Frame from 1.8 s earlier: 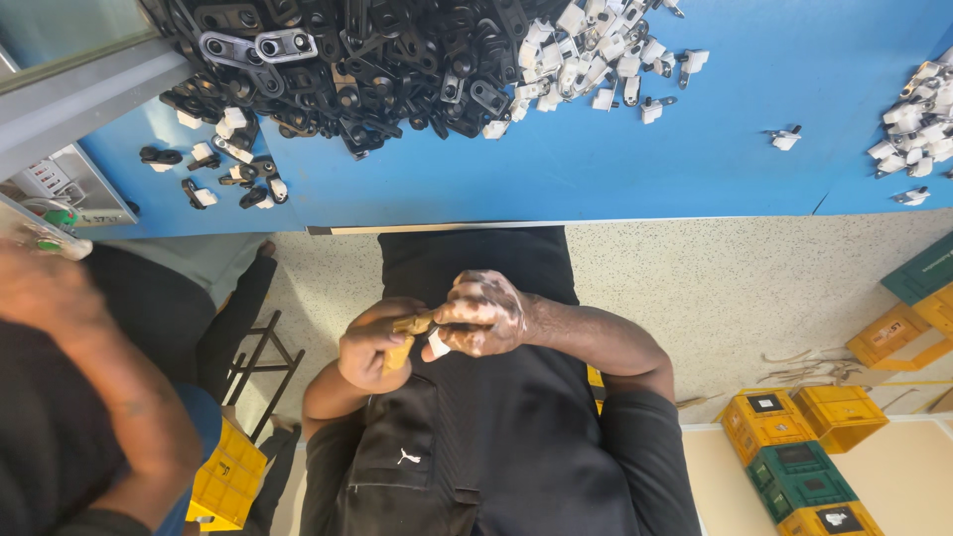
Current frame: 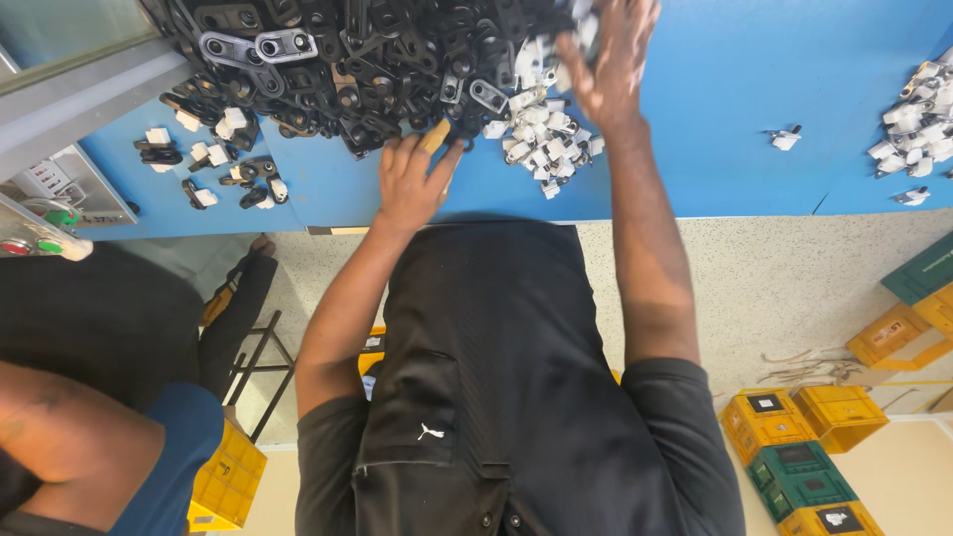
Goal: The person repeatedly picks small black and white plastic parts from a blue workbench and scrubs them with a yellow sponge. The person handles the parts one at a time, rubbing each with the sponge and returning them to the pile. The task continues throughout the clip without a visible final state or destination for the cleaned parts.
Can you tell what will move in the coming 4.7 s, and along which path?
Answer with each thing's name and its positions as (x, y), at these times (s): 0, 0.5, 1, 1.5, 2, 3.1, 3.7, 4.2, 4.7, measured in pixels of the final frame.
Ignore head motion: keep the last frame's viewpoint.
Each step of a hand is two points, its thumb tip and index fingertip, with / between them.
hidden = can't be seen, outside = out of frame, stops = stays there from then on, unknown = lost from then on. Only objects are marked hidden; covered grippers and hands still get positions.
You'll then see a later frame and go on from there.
pile of white plastic clips: (548, 112) (542, 138) stops
black plastic link: hidden (424, 183) (436, 215) (435, 259) (441, 285) (441, 286) (423, 302) (418, 309) (428, 307)
white plastic clip: hidden hidden hidden (486, 288) hidden (459, 282) (440, 306) (425, 327) (435, 324)
left hand: (449, 159)/(458, 140) (433, 197)/(417, 174) (425, 226)/(420, 191) (418, 254)/(428, 238) (428, 279)/(442, 265) (428, 295)/(422, 273) (402, 319)/(388, 305) (412, 341)/(393, 302) (416, 331)/(399, 311)
right hand: (559, 31)/outside (589, 146)/(611, 107) (534, 156)/(541, 150) (487, 296)/(487, 277) (461, 296)/(454, 290) (444, 304)/(462, 278) (426, 319)/(439, 297) (430, 323)/(446, 322) (433, 315)/(457, 310)

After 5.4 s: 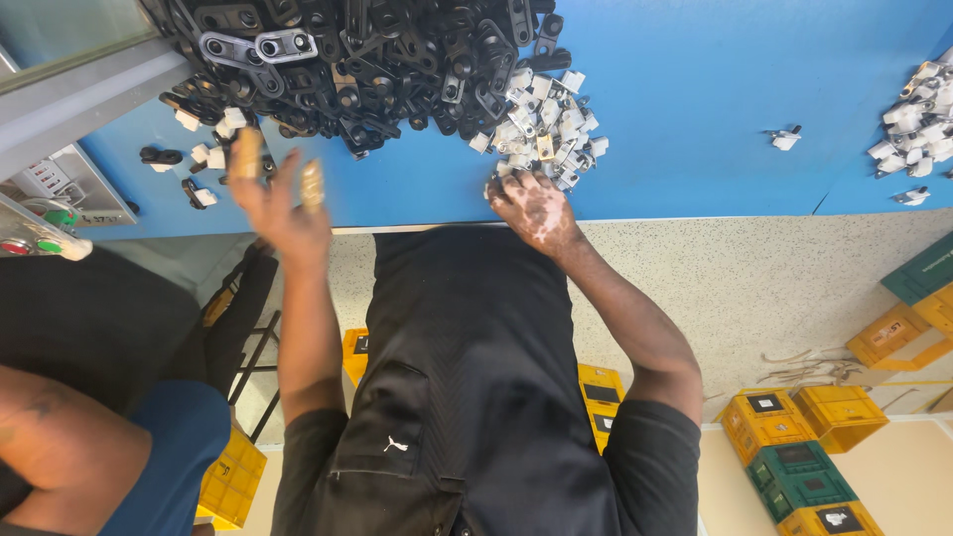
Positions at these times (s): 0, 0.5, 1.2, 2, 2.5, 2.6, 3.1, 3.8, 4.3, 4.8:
black plastic link: hidden (381, 199) (433, 261) (442, 291) (448, 281) (449, 286) (453, 309) (452, 312) (445, 302) (454, 328)
white plastic clip: hidden hidden (475, 263) (453, 297) (451, 297) (458, 300) (471, 322) (486, 325) (463, 321) (464, 347)
left hand: (311, 163)/(294, 148) (393, 200)/(366, 187) (419, 253)/(432, 240) (447, 304)/(441, 297) (439, 291)/(432, 263) (443, 296)/(438, 262) (448, 327)/(438, 299) (448, 328)/(426, 312) (445, 317)/(427, 303) (443, 346)/(431, 329)
right hand: (509, 200)/(491, 183) (484, 203)/(466, 184) (476, 276)/(472, 257) (447, 296)/(458, 283) (450, 300)/(468, 288) (454, 299)/(472, 292) (463, 323)/(464, 310) (455, 315)/(461, 315) (450, 325)/(462, 310) (455, 348)/(472, 327)

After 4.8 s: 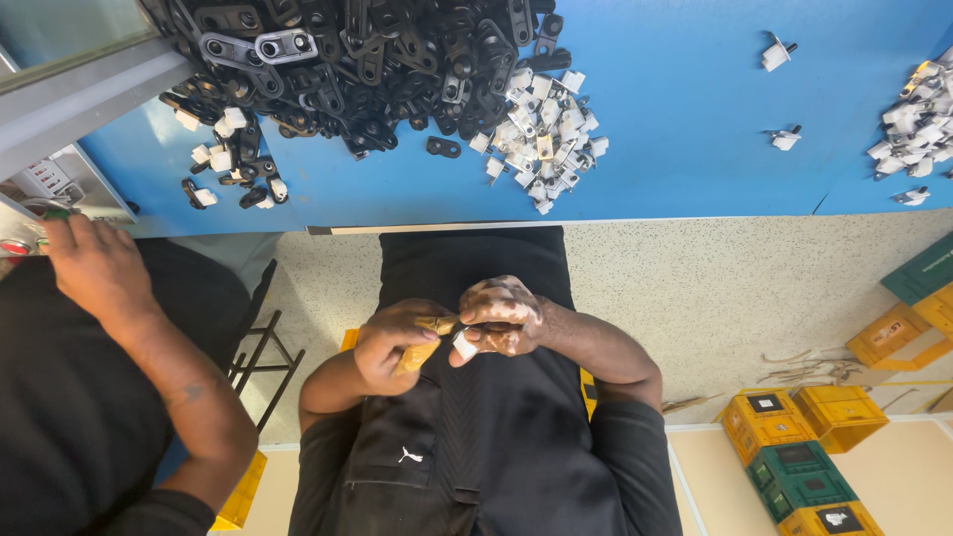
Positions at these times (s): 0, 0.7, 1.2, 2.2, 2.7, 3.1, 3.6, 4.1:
black plastic link: (456, 328) (267, 195) hidden hidden hidden hidden hidden hidden
white plastic clip: (465, 347) (287, 198) hidden hidden hidden hidden hidden hidden
black plastic link: hidden hidden hidden (430, 280) (426, 302) (427, 313) (435, 307) (451, 296)
white plastic clip: hidden hidden hidden (453, 280) (432, 298) (437, 308) (444, 321) (460, 317)
left hand: (444, 346)/(432, 328) (275, 208)/(265, 204) (428, 169)/(440, 146) (426, 282)/(424, 259) (401, 300)/(421, 278) (425, 311)/(432, 292) (434, 326)/(430, 307) (439, 316)/(436, 275)
right hand: (456, 347)/(474, 327) (495, 224)/(509, 196) (494, 190)/(489, 169) (447, 293)/(456, 271) (440, 304)/(447, 304) (453, 327)/(447, 320) (446, 318)/(460, 314) (454, 320)/(468, 307)

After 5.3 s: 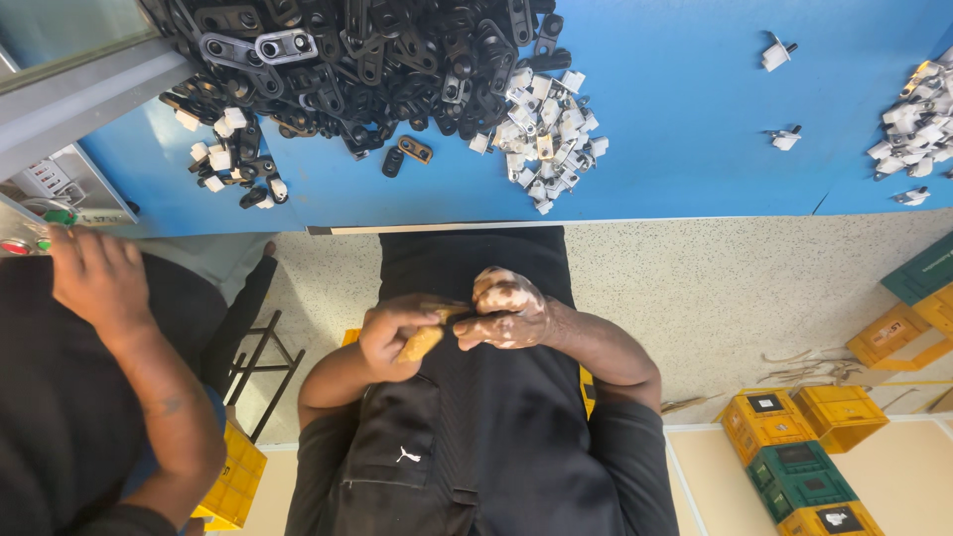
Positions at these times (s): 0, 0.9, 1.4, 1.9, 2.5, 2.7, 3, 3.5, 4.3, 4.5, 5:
black plastic link: (460, 317) (444, 321) (440, 292) (158, 114) (158, 114) (158, 114) (158, 114) (158, 114) hidden hidden hidden
white plastic clip: hidden (452, 344) (448, 307) (149, 117) (149, 117) (149, 117) (149, 117) hidden hidden hidden hidden
black plastic link: (393, 161) (393, 161) (393, 161) (393, 161) (426, 209) (444, 253) (449, 287) (440, 316) (444, 321) stops
white plastic clip: hidden hidden hidden hidden (512, 286) (505, 276) (464, 288) hidden hidden hidden (454, 343)
left hand: (440, 334)/(432, 319) (440, 338)/(429, 309) (420, 292)/(419, 271) (339, 183)/(319, 172) (417, 217)/(416, 197) (424, 258)/(434, 235) (439, 283)/(447, 270) (440, 316)/(442, 300) (443, 315)/(454, 299) (448, 334)/(453, 307) (451, 343)/(442, 328)
right hand: (455, 335)/(464, 317) (449, 332)/(453, 316) (450, 315)/(458, 287) (531, 217)/(544, 201) (514, 299)/(501, 276) (501, 286)/(497, 261) (470, 288)/(484, 290) (456, 334)/(443, 324) (473, 336)/(453, 327) (476, 353)/(452, 337) (451, 330)/(466, 325)

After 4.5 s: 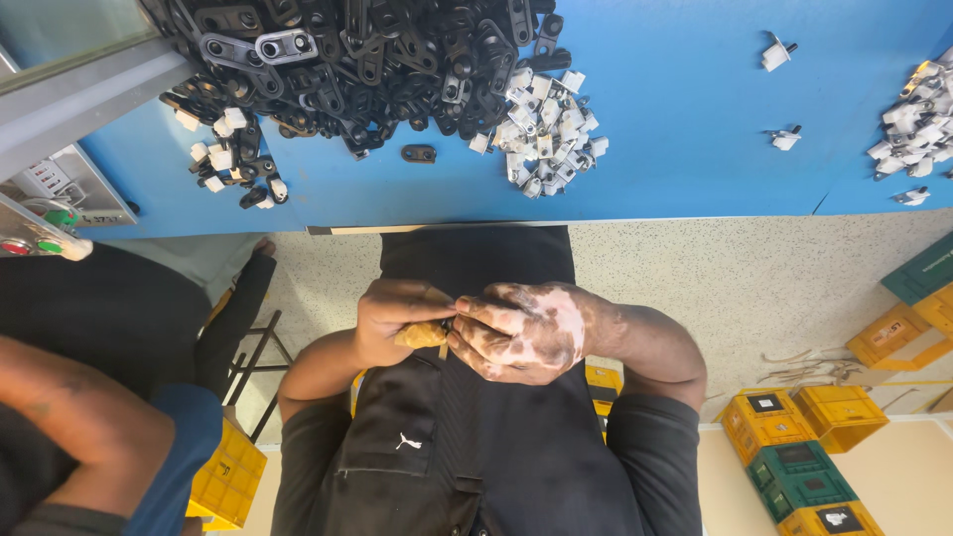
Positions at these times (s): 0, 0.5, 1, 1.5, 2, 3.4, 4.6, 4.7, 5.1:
black plastic link: (447, 328) (448, 328) (457, 310) (445, 319) (427, 316) (387, 241) hidden hidden hidden
white plastic clip: hidden (456, 342) (470, 315) (465, 346) (447, 340) (401, 250) hidden hidden hidden
black plastic link: (418, 153) (418, 153) (418, 153) (418, 153) (418, 153) (418, 153) (436, 258) (440, 267) (435, 304)
white plastic clip: hidden hidden hidden hidden hidden hidden (486, 292) (484, 283) (445, 306)
left hand: (449, 334)/(455, 307) (453, 343)/(444, 328) (449, 321)/(441, 294) (440, 340)/(429, 313) (426, 327)/(410, 309) (369, 249)/(365, 241) (425, 264)/(436, 245) (432, 276)/(437, 256) (429, 303)/(443, 291)
right hand: (478, 353)/(454, 337) (452, 330)/(468, 325) (460, 321)/(477, 302) (451, 349)/(468, 326) (438, 338)/(449, 322) (449, 276)/(445, 248) (490, 299)/(484, 281) (485, 292)/(484, 275) (450, 323)/(455, 314)

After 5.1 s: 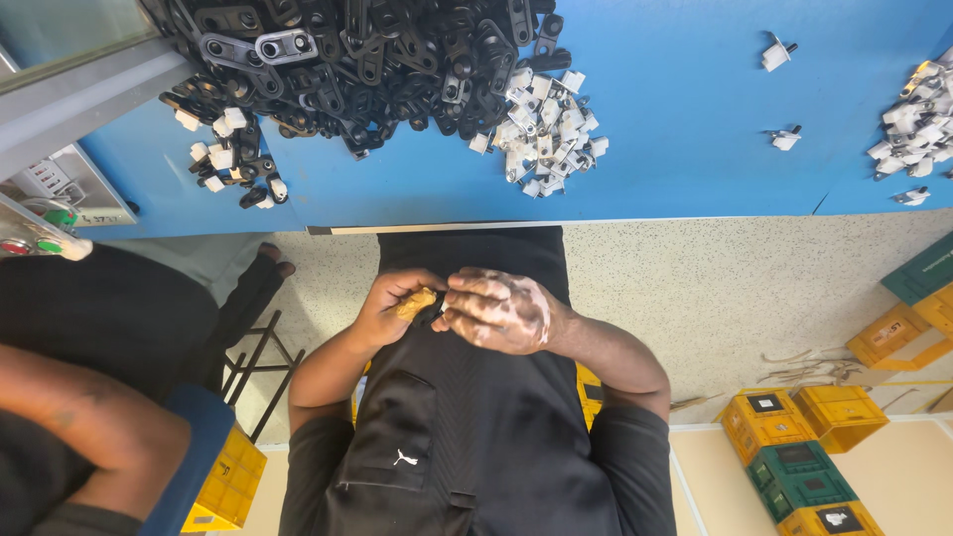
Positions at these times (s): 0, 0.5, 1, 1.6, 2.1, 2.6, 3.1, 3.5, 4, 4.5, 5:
black plastic link: (435, 305) (441, 319) (442, 313) (467, 346) (473, 336) (455, 333) (444, 318) hidden hidden hidden hidden
white plastic clip: (445, 307) (447, 323) (454, 323) hidden hidden (461, 352) (450, 333) hidden hidden hidden hidden
white plastic clip: hidden hidden hidden hidden hidden hidden hidden hidden (520, 196) (471, 134) (386, 138)
left hand: (429, 304)/(443, 291) (442, 333)/(435, 319) (436, 332)/(429, 301) (459, 369)/(441, 344) (458, 364)/(443, 344) (451, 354)/(441, 319) (434, 317)/(425, 296) (259, 192)/(243, 190) (372, 163)/(362, 159) (288, 77)/(199, 23) (388, 146)/(336, 99)
right hand: (450, 323)/(456, 315) (447, 315)/(454, 311) (453, 324)/(462, 303) (469, 371)/(474, 360) (472, 358)/(486, 345) (463, 335)/(480, 342) (441, 332)/(456, 291) (544, 193)/(572, 182) (522, 206)/(534, 184) (471, 142)/(468, 112) (371, 152)/(383, 121)

